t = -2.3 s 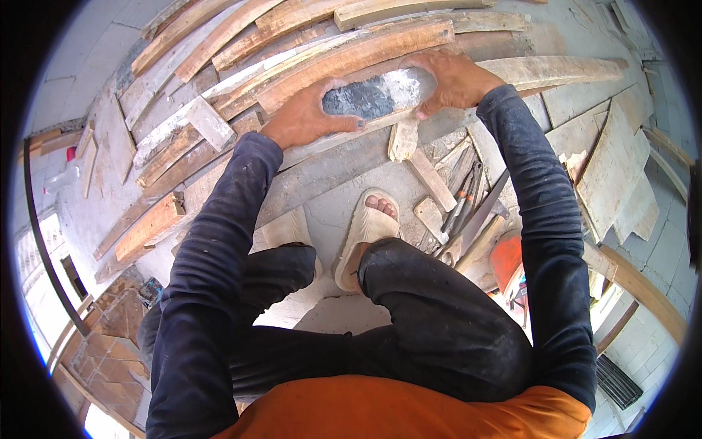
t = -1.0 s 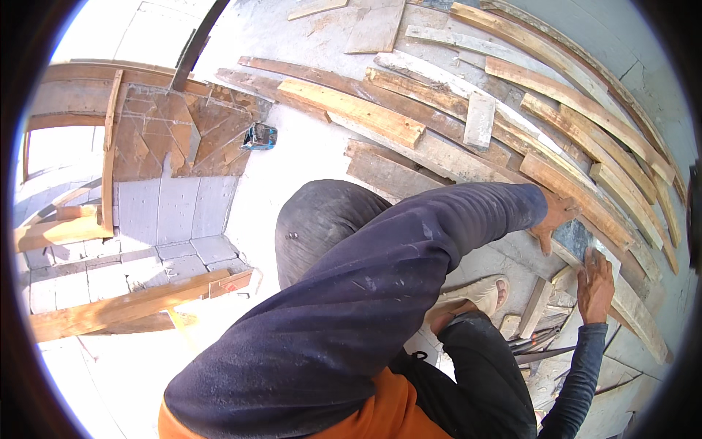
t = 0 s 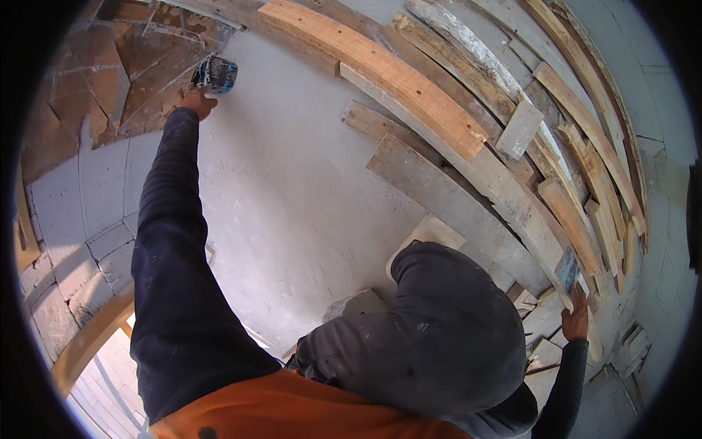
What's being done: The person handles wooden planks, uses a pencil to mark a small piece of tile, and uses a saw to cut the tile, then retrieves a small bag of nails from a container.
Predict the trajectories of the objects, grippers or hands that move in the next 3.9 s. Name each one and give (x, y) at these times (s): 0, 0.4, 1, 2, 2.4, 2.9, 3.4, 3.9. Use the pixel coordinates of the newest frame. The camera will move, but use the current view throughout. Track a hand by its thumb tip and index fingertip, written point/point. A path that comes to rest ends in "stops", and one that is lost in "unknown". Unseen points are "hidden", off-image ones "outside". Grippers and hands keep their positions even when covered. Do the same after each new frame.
blue and black carton container: (215, 75) (230, 71) (326, 175) (324, 162) (326, 164) (328, 166) (329, 163) (333, 162)
left hand: (210, 101)/(204, 87) (227, 78)/(224, 78) (324, 209)/(334, 202) (311, 173)/(311, 166) (313, 172)/(311, 171) (317, 173)/(316, 171) (313, 180)/(314, 173) (309, 174)/(311, 168)
right hand: (567, 313)/(574, 283) (566, 321)/(577, 291) (568, 301)/(575, 273) (552, 291)/(568, 270) stops

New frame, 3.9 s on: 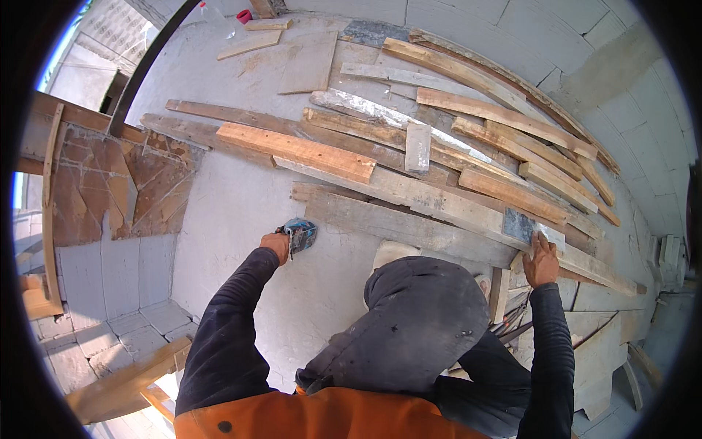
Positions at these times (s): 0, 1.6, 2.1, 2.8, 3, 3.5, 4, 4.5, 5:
blue and black carton container: (298, 235) (295, 234) (297, 234) (293, 234) (295, 232) (282, 262) (366, 335) (413, 330) (414, 284)
clear plastic bag of nails: hidden hidden hidden hidden hidden hidden (372, 307) (413, 300) (409, 307)
left hand: (282, 248)/(283, 244) (279, 231)/(279, 235) (287, 234)/(285, 238) (283, 238)/(278, 229) (279, 233)/(278, 223) (268, 249)/(260, 244) (355, 266)/(347, 252) (361, 232)/(417, 233) (373, 223)/(424, 225)
right hand: (526, 257)/(536, 234) (528, 254)/(536, 230) (528, 254)/(536, 230) (525, 255)/(537, 230) (519, 254)/(533, 227) (435, 251)/(445, 198) (424, 291)/(428, 282) (464, 295)/(464, 276) (439, 310)/(448, 302)

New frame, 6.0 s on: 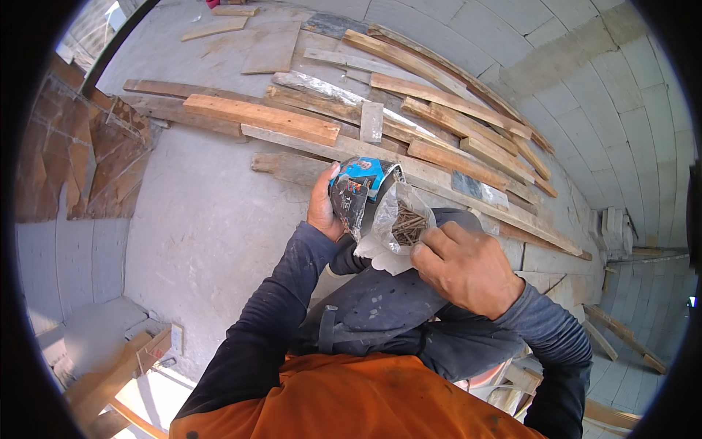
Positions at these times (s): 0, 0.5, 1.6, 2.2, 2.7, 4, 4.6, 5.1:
blue and black carton container: (360, 192) (276, 221) (290, 240) hidden hidden hidden hidden hidden
clear plastic bag of nails: (397, 227) (386, 226) (405, 216) (463, 238) (457, 235) (455, 238) (461, 238) (464, 243)
long metal nail: hidden hidden hidden hidden hidden hidden (481, 242) (495, 224)
left hand: (334, 164)/(358, 164) (253, 212)/(272, 209) (342, 167)/(419, 171) (442, 183)/(487, 193) (441, 197)/(474, 211) (447, 202)/(470, 214) (447, 202)/(472, 217) (452, 205)/(478, 221)
right hand: (427, 267)/(424, 256) (421, 272)/(419, 264) (427, 271)/(432, 247) (500, 269)/(498, 261) (477, 254)/(480, 249) (483, 256)/(486, 244) (496, 234)/(490, 239) (503, 237)/(497, 241)

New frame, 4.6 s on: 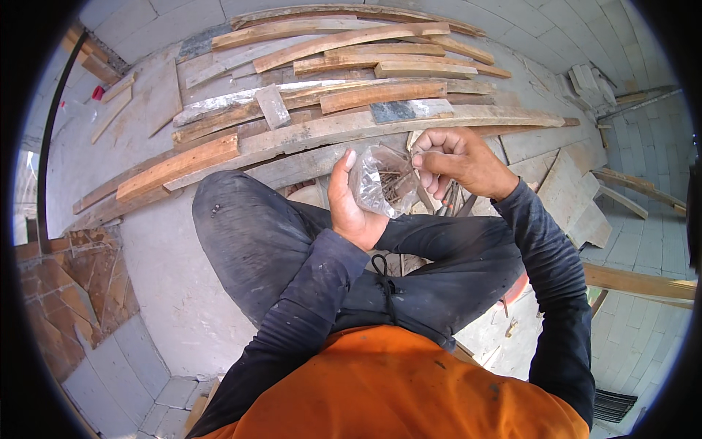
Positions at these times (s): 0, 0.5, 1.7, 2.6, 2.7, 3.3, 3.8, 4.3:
clear plastic bag of nails: (384, 181) (390, 185) (402, 223) (398, 211) (403, 214) (389, 204) (405, 209) (401, 206)
long metal nail: (405, 176) (409, 147) (468, 167) hidden hidden hidden hidden hidden
left hand: (346, 152)/(386, 151) (351, 153)/(394, 152) (375, 166)/(422, 179) (381, 162)/(423, 171) (387, 164)/(427, 173) (363, 160)/(408, 160) (391, 167)/(426, 169) (387, 170)/(414, 161)
right hand: (417, 158)/(417, 166) (427, 158)/(423, 166) (484, 185)/(471, 178) (518, 222)/(519, 207) (474, 221)/(473, 206) (562, 229)/(563, 228) (437, 240)/(439, 233) (414, 220)/(415, 217)

